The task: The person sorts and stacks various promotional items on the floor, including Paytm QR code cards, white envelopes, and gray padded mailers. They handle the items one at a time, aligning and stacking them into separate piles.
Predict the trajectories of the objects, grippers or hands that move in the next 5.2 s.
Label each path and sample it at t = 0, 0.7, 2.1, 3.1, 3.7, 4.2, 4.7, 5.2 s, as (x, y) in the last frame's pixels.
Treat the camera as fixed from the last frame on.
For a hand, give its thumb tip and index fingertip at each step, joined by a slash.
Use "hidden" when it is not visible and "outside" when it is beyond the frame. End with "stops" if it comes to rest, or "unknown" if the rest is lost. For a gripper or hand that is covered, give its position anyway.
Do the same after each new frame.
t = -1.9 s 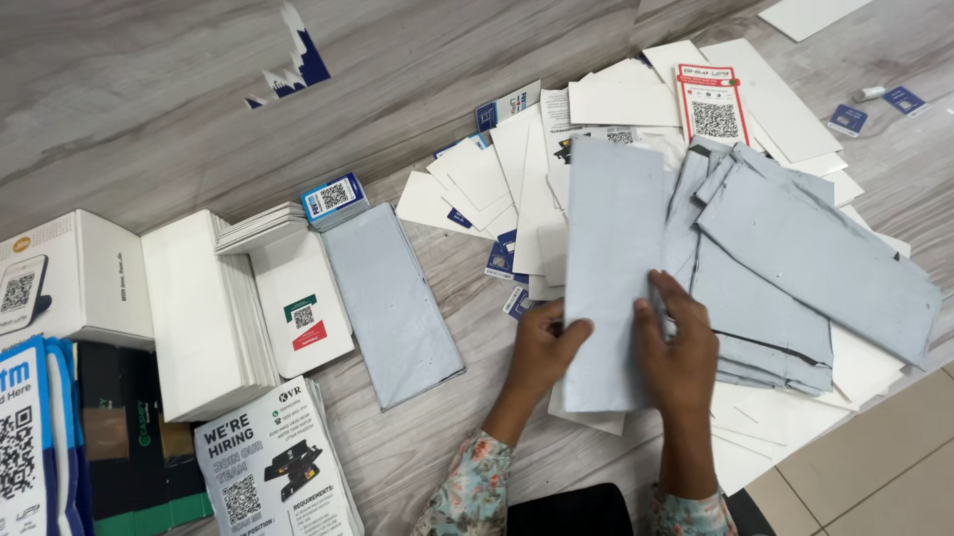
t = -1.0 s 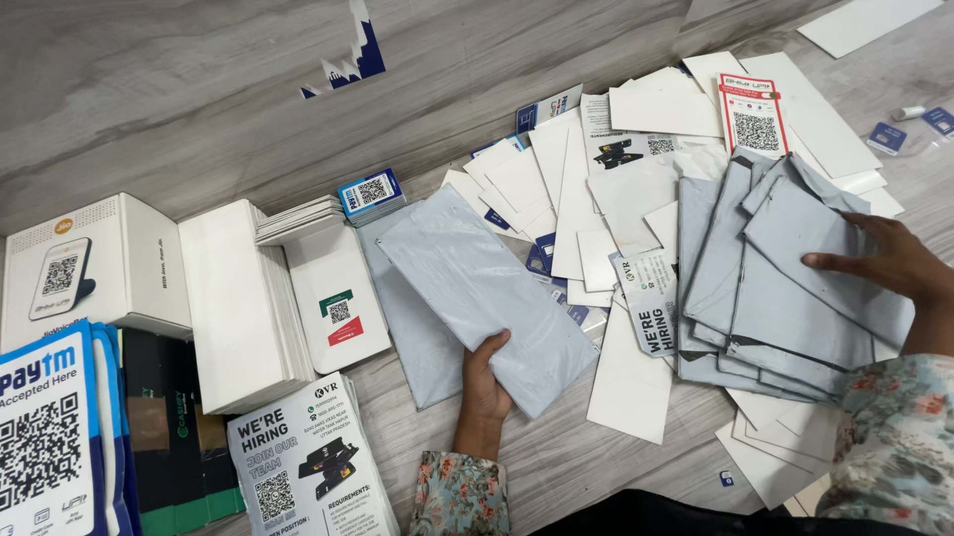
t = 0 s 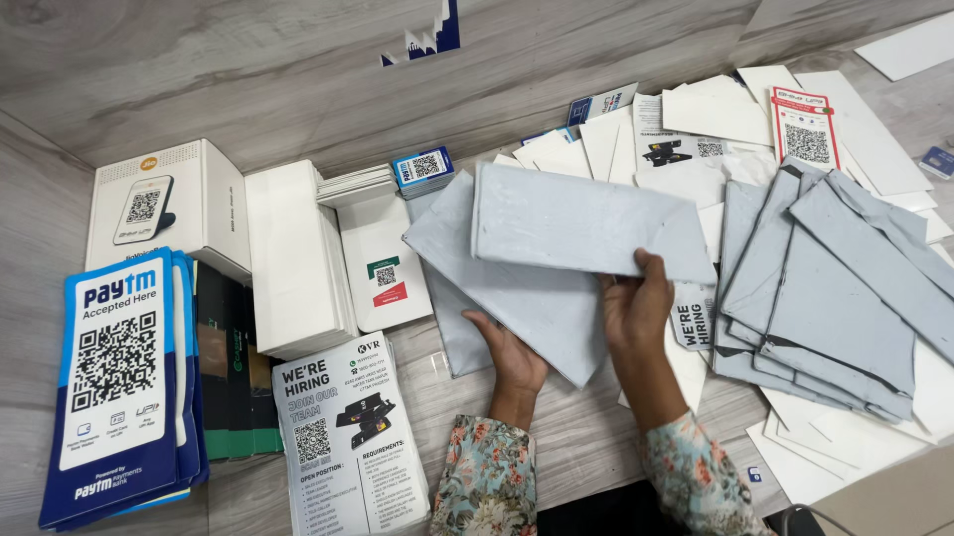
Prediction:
gray plastic mailer: (522, 295) (546, 337) hidden hidden hidden hidden hidden hidden
gray plastic mailer: (589, 222) (562, 279) (542, 280) (587, 222) (577, 204) (570, 200) hidden hidden
gray plastic mailer: (876, 271) (876, 271) (868, 271) (593, 351) (606, 328) (600, 326) hidden hidden
gray plastic mailer: (839, 310) (839, 310) (839, 310) (839, 310) (835, 277) (815, 238) (591, 284) (553, 274)
left hand: (471, 315)/(511, 285) (536, 303)/(527, 281) (539, 307)/(537, 293) (520, 290)/(557, 291) (564, 306)/(564, 295) (562, 303)/(562, 297) (598, 342)/(581, 310) (571, 325)/(519, 296)
right hand: (638, 252)/(636, 241) (600, 267)/(608, 244) (867, 270)/(920, 261) (627, 334)/(620, 324) (813, 283)/(854, 313) (838, 248)/(855, 221) (641, 331)/(669, 279) (599, 347)/(607, 304)

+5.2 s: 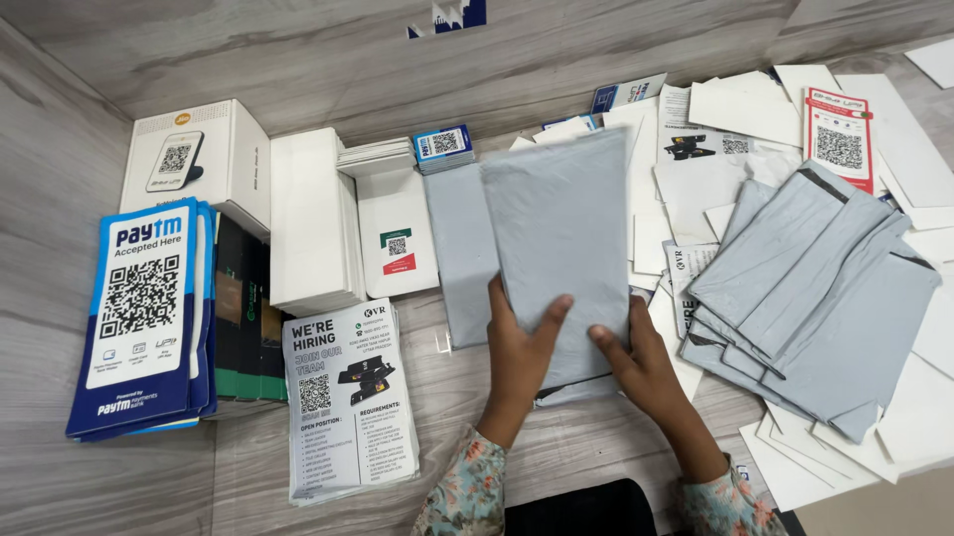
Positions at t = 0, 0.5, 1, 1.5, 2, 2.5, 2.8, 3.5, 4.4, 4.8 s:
gray plastic mailer: (560, 256) (484, 236) (467, 248) (467, 248) (467, 248) hidden hidden hidden hidden hidden
small bunch of gray mailers: (793, 261) (793, 261) (793, 261) (822, 258) (679, 251) (521, 261) (483, 234) (485, 245) stops
thick bunch of gray mailers: (857, 342) (857, 342) (857, 342) (857, 342) (857, 342) (857, 342) (857, 342) (827, 291) (764, 238) (709, 282)
left hand: (568, 303)/(522, 272) (522, 341)/(506, 287) (630, 324)/(620, 278) (698, 275)/(681, 261) (545, 247)/(583, 253) (539, 334)/(492, 290) (523, 338)/(511, 293) (727, 384)/(712, 319) (668, 310)/(646, 263) (654, 316)/(611, 258)
right hand: (595, 329)/(610, 289) (502, 261)/(526, 226) (761, 294)/(795, 279) (841, 312)/(847, 274) (758, 257)/(750, 243) (533, 210)/(551, 191) (492, 202)/(506, 184) (839, 331)/(887, 331) (739, 299)/(761, 276) (670, 321)/(712, 284)

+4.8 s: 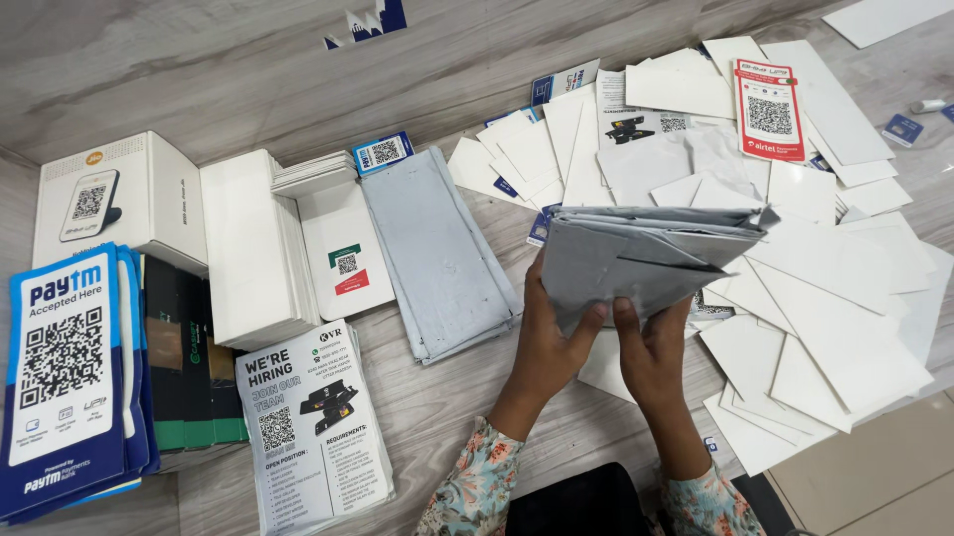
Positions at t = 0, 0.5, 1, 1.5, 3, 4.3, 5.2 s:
thick bunch of gray mailers: (641, 261) (609, 360) (441, 251) (433, 251) stops
bunch of long white cards: hidden hidden hidden hidden (555, 334) (553, 313) (589, 193)
bunch of mixed-size white cards: hidden hidden hidden (739, 249) (791, 266) (823, 292) (711, 191)
left hand: (599, 301)/(552, 248) (555, 327)/(548, 314) (406, 318)/(392, 294) (460, 327)/(422, 300) (563, 347)/(512, 293) (530, 296)/(558, 261) (604, 191)/(580, 172)
right hand: (618, 302)/(653, 261) (686, 288)/(631, 301) (445, 228)/(458, 199) (438, 218)/(462, 187) (710, 307)/(766, 244) (831, 329)/(915, 355) (781, 215)/(788, 213)

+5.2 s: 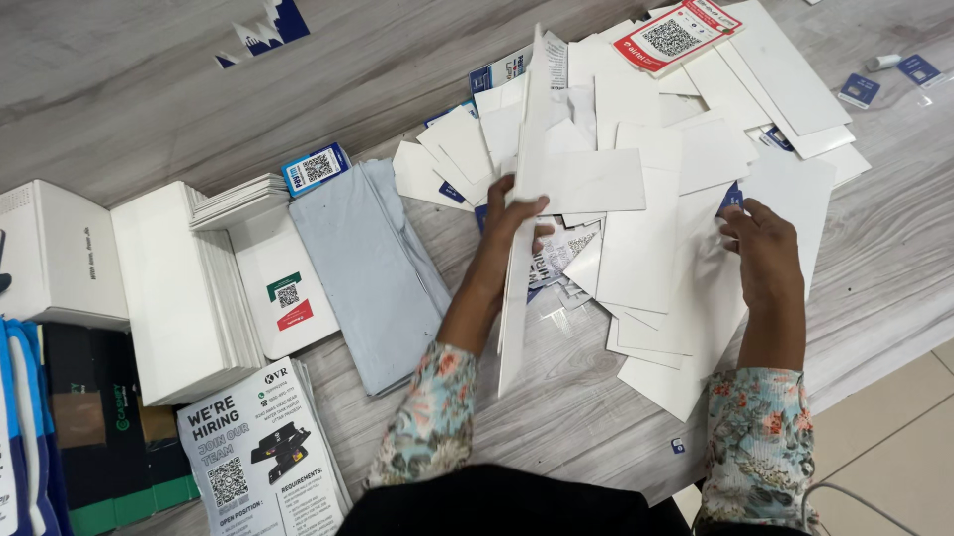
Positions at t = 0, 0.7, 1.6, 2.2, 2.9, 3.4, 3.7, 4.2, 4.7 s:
bunch of long white cards: (525, 208) (602, 175) (511, 176) (531, 151) (549, 212) (567, 175) (516, 194) (557, 198) (572, 241)
bunch of mixed-size white cards: (656, 194) (673, 191) (736, 154) (643, 215) (637, 246) (643, 244) (587, 249) (584, 267) hidden
left hand: (537, 209)/(517, 183) (638, 137)/(604, 132) (487, 151)/(514, 143) (531, 247)/(503, 192) (571, 299)/(549, 281) (546, 282)/(523, 242) (544, 283)/(523, 252) (535, 288)/(521, 246) (552, 311)/(505, 242)
right hand: (733, 210)/(742, 204) (716, 217)/(743, 203) (727, 200)/(739, 171) (646, 249)/(653, 200) (597, 275)/(625, 236) (576, 287)/(599, 256) (582, 292)/(613, 259) (561, 308)/(655, 240) (556, 298)/(588, 261)

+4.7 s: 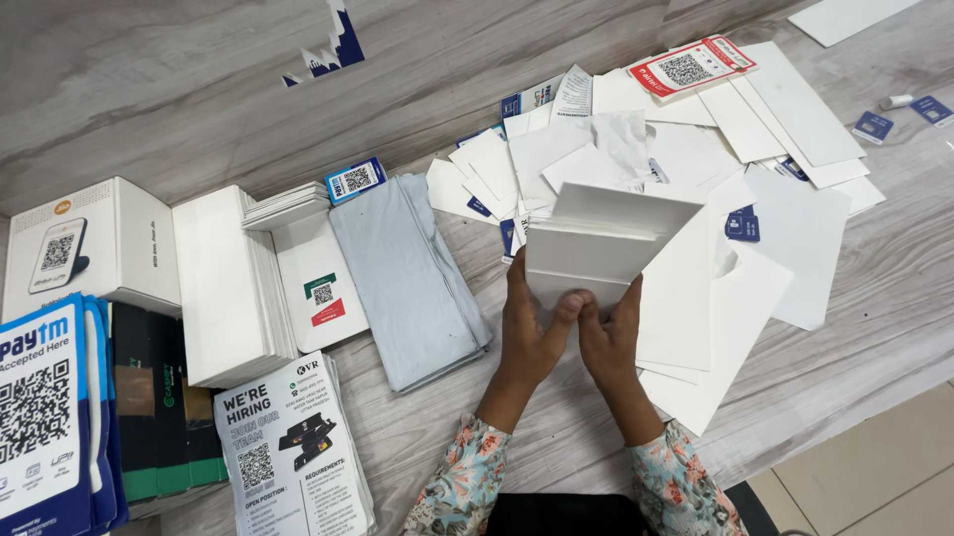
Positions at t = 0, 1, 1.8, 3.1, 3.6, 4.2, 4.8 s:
bunch of long white cards: (596, 246) (573, 289) (225, 322) (216, 283) stops
bunch of glossy white cards: (686, 290) (686, 290) (686, 290) (686, 290) (677, 271) (768, 207) (777, 101)
creased hiring flyer: hidden (578, 238) (578, 238) (578, 238) (579, 243) (559, 301) (573, 301)
left hand: (580, 297)/(538, 239) (546, 317)/(534, 288) (263, 426)/(240, 377) (461, 355)/(453, 291) (612, 315)/(618, 274) (573, 360)/(582, 326) (670, 131)/(667, 120)
right hand: (581, 295)/(611, 263) (568, 321)/(575, 298) (256, 391)/(262, 378) (557, 307)/(578, 264) (625, 318)/(688, 276) (749, 252)/(791, 214) (759, 130)/(799, 100)

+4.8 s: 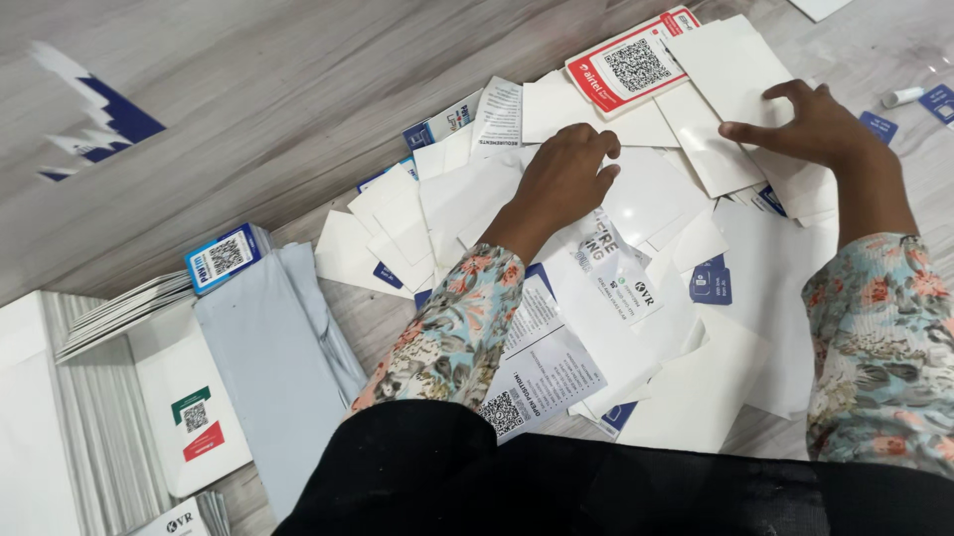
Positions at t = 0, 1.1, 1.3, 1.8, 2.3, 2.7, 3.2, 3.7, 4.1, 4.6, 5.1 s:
bunch of glossy white cards: (753, 104) (767, 120) (762, 111) (636, 263) (438, 438) (471, 447) (489, 414) (496, 408) (378, 409) outside (2, 466)
long white card: (589, 113) (619, 65) (564, 27) (390, 298) hidden hidden hidden hidden hidden hidden hidden
red Airtel QR cards: (637, 63) (722, 0) outside (549, 70) (330, 318) (382, 160) (569, 267) stops
left hand: (615, 171)/(611, 156) (588, 147)/(562, 39) (535, 89)/(504, 28) (412, 347)/(376, 303) (430, 448)/(402, 386) (455, 474)/(443, 404) (446, 491)/(420, 436) (460, 499)/(444, 441) outside/(305, 451) outside outside/(63, 532)
right hand: (731, 143)/(780, 97) (741, 134)/(784, 108) (731, 136)/(783, 94) (563, 353)/(667, 274) (444, 511)/(447, 441) (340, 174)/(346, 176) (484, 510)/(483, 457) (485, 478)/(507, 437) outside/(429, 509) outside outside/(89, 463)

